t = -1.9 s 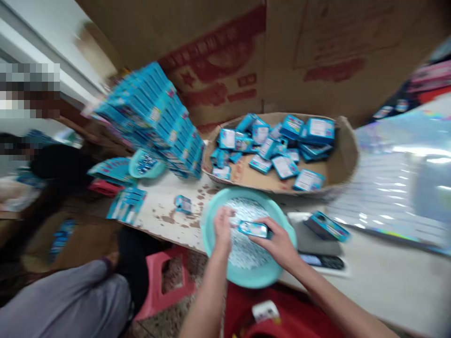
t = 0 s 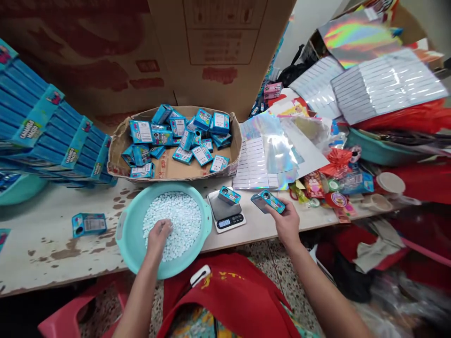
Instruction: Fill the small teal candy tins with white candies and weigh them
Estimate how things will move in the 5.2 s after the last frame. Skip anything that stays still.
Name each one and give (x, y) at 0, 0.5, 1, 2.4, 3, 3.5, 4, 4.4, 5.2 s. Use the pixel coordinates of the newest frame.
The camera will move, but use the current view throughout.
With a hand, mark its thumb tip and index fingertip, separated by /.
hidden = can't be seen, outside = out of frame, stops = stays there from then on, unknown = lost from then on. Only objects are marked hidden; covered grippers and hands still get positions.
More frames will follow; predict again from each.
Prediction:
small teal candy tin: (229, 196) (229, 196) (233, 195) hidden (100, 246) stops
small teal candy tin: (269, 202) (262, 204) (263, 205) hidden (258, 206) (228, 202) (227, 201) (227, 201) (186, 215)
left hand: (172, 220)/(171, 222) (180, 216)/(179, 218) (180, 244)/(182, 242) unknown
right hand: (268, 206)/(277, 199) (256, 210)/(271, 197) (232, 199)/(237, 192) (189, 149)/(185, 130) (253, 206)/(259, 199) (229, 205)/(236, 190) (262, 207)/(260, 201) (258, 206)/(254, 200) (189, 224)/(187, 210)

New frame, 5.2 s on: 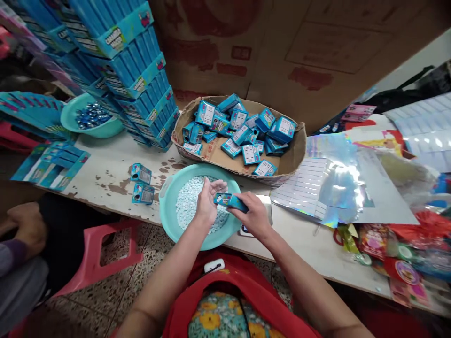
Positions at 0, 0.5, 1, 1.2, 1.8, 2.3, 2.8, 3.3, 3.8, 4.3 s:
small teal candy tin: (230, 202) (220, 206) (222, 208) (222, 209) (236, 210) (264, 205) stops
small teal candy tin: (251, 154) (251, 154) (251, 154) (251, 154) (251, 154) (251, 154) (252, 168) (255, 187) (223, 215) (230, 212)
left hand: (205, 179)/(218, 183) (203, 186)/(206, 189) (205, 187)/(208, 191) (206, 188)/(208, 192) (215, 193)/(213, 188) (248, 153)/(248, 148) (255, 158)/(257, 152) (265, 190)/(259, 188) (199, 182)/(193, 175) (229, 208)/(226, 208)
right hand: (232, 211)/(234, 198) (217, 211)/(220, 199) (220, 212)/(224, 202) (220, 212)/(224, 203) (241, 218)/(243, 208) (265, 213)/(270, 204) (291, 225)/(293, 220) (270, 224)/(300, 202) (220, 225)/(232, 201) (223, 217)/(233, 207)

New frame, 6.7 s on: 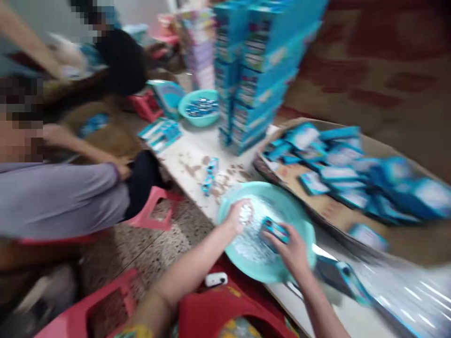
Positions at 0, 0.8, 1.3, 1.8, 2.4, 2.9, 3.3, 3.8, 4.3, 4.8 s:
small teal candy tin: (276, 231) (273, 222) (277, 229) (275, 234) (297, 237) (290, 236) (283, 235) (287, 238) (287, 236) (294, 240)
right hand: (260, 223)/(266, 217) (265, 223)/(274, 216) (265, 227)/(272, 220) (261, 229)/(269, 224) (292, 237)/(303, 232) (284, 236)/(294, 230) (275, 236)/(286, 230) (279, 236)/(288, 230) (278, 234)/(289, 227) (284, 236)/(295, 229)

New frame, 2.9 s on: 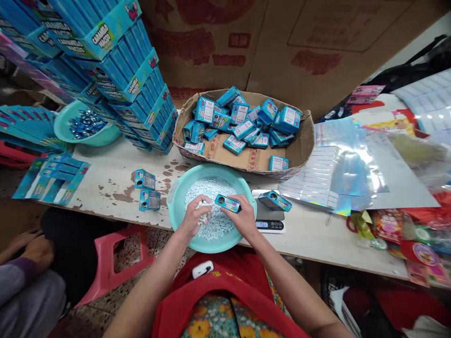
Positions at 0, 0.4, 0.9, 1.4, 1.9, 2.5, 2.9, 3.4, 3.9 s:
small teal candy tin: (275, 201) (275, 201) (275, 201) (275, 201) (275, 201) (275, 201) (275, 201) (277, 198) (244, 199)
small teal candy tin: (228, 204) (222, 208) (224, 209) (223, 207) (229, 206) (258, 212) (321, 225) (317, 227) (317, 227)
left hand: (212, 206)/(210, 204) (206, 182)/(207, 190) (205, 177)/(209, 187) (209, 176)/(212, 187) (220, 175)/(224, 186) (212, 183)/(214, 191) (218, 199)/(216, 197) (226, 199)/(224, 200) (219, 185)/(227, 185)
right hand: (223, 207)/(227, 197) (215, 213)/(220, 203) (216, 212)/(221, 202) (215, 212)/(220, 200) (219, 210)/(223, 199) (252, 221)/(259, 206) (323, 225)/(331, 225) (279, 202)/(285, 197) (241, 204)/(246, 193)

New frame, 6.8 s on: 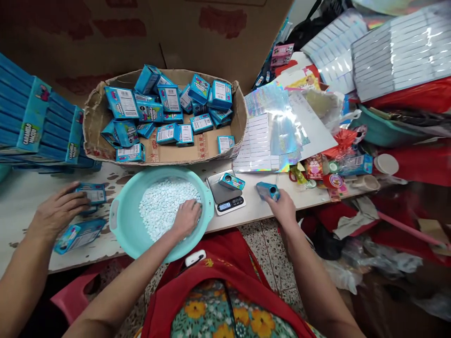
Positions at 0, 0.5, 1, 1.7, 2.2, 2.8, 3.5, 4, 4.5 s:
small teal candy tin: (232, 181) (231, 182) (186, 208) (227, 188) (231, 184) (231, 184) (231, 184) (231, 184) (227, 182)
left hand: (199, 208)/(199, 207) (175, 195)/(177, 203) (137, 186)/(149, 204) (170, 207)/(168, 199) (177, 201)/(177, 198) (188, 192)/(187, 189) (183, 225)/(185, 222) (180, 219)/(183, 219) (180, 203)/(184, 201)
right hand: (267, 194)/(274, 195) (229, 187)/(236, 176) (181, 216)/(182, 203) (224, 195)/(229, 185) (248, 191)/(256, 179) (281, 199)/(286, 194) (275, 197)/(278, 192) (272, 198)/(277, 192) (226, 190)/(232, 181)

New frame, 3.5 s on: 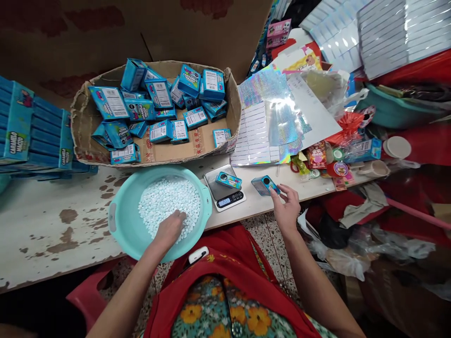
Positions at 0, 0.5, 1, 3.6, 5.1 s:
small teal candy tin: (228, 180) (228, 180) (223, 178) (62, 241) (62, 241)
small teal candy tin: (266, 186) (265, 188) (265, 188) (195, 207) (167, 220)
left hand: (182, 224)/(185, 220) (179, 219)/(182, 217) (175, 204)/(180, 200) (182, 232)/(180, 219) (112, 215)/(127, 216)
right hand: (274, 191)/(278, 186) (270, 192)/(276, 186) (221, 187)/(227, 177) (158, 217)/(174, 188) (157, 232)/(159, 218)

